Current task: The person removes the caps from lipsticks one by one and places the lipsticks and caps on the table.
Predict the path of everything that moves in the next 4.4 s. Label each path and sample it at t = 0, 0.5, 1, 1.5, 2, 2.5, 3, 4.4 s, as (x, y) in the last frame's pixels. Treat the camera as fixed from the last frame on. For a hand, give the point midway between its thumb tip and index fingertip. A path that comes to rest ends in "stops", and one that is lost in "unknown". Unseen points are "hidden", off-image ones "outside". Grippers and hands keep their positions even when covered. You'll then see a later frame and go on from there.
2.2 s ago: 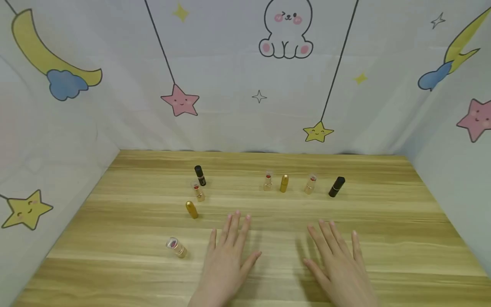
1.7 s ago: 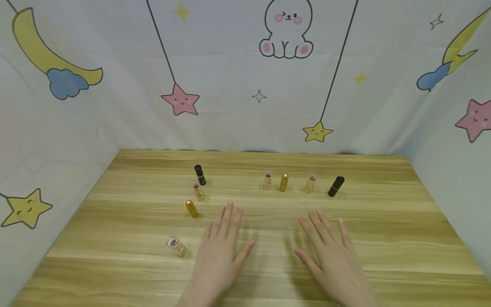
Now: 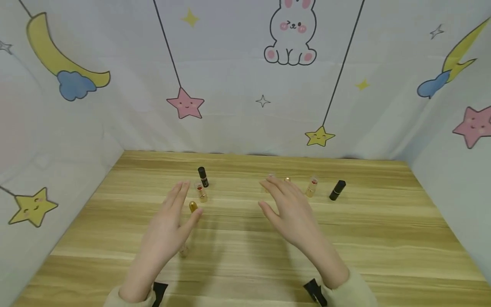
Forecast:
left hand: (193, 193) (173, 183) (172, 181) (177, 175) (186, 174) (196, 177) (198, 178) (200, 180)
right hand: (256, 192) (250, 187) (239, 182) (227, 174) (212, 168) (204, 168) (194, 169) (197, 173)

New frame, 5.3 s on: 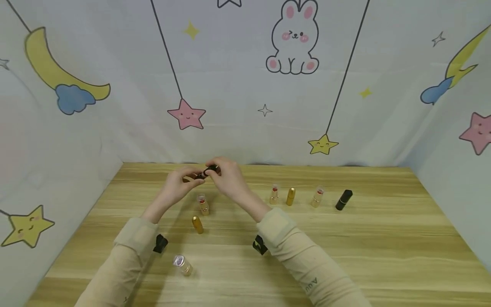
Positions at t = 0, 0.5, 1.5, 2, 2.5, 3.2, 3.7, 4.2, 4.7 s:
black lipstick cap: (212, 169) (214, 170) (212, 171) (210, 171) (212, 167) (220, 167) (221, 169) (217, 176) (216, 182)
left hand: (202, 176) (203, 177) (203, 179) (200, 178) (199, 178) (196, 176) (195, 176) (193, 178) (193, 181)
right hand: (203, 168) (205, 169) (204, 170) (203, 169) (205, 165) (211, 165) (212, 167) (210, 175) (209, 180)

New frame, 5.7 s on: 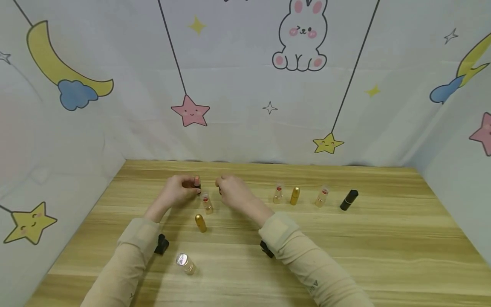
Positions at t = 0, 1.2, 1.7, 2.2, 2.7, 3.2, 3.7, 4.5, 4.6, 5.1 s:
left hand: (197, 186) (195, 191) (195, 192) (192, 191) (189, 195) (187, 198) (191, 200) (200, 205) (201, 206) (204, 207)
right hand: (216, 187) (218, 193) (217, 192) (215, 189) (211, 186) (191, 188) (188, 192) (198, 199) stops

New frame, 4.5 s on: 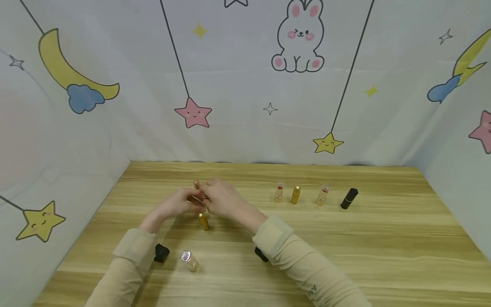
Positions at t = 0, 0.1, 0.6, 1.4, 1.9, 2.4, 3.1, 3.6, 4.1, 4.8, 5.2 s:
clear lipstick cap: hidden hidden hidden hidden (208, 197) (209, 196) (210, 195) (210, 196) (211, 196) (213, 193) (217, 189)
right hand: (201, 198) (201, 198) (200, 198) (201, 196) (202, 193) (202, 193) (203, 192) (204, 193) (204, 194) (206, 192) (209, 189)

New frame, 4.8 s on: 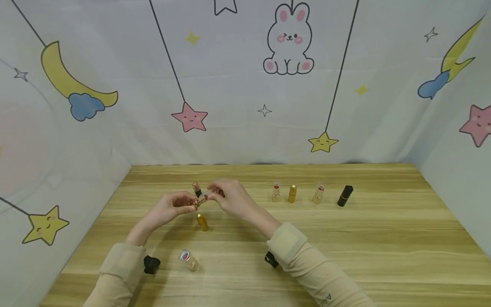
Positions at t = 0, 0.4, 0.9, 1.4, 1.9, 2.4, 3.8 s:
rose-gold lipstick with red tip: (199, 201) (199, 201) (195, 201) (193, 199) (193, 199) (190, 202) (190, 207)
clear lipstick cap: (211, 194) (215, 190) (217, 189) (221, 189) (220, 192) (218, 196) (216, 207)
right hand: (204, 193) (206, 190) (209, 188) (212, 187) (213, 192) (212, 196) (212, 205)

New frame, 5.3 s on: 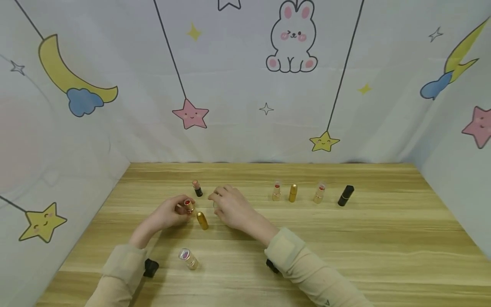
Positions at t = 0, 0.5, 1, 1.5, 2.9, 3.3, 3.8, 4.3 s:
left hand: (190, 209) (181, 210) (180, 221) (187, 227) (203, 223) (203, 226) (202, 223) (195, 219)
right hand: (209, 203) (205, 201) (187, 208) (184, 217) (194, 216) (195, 217) (196, 216) (197, 210)

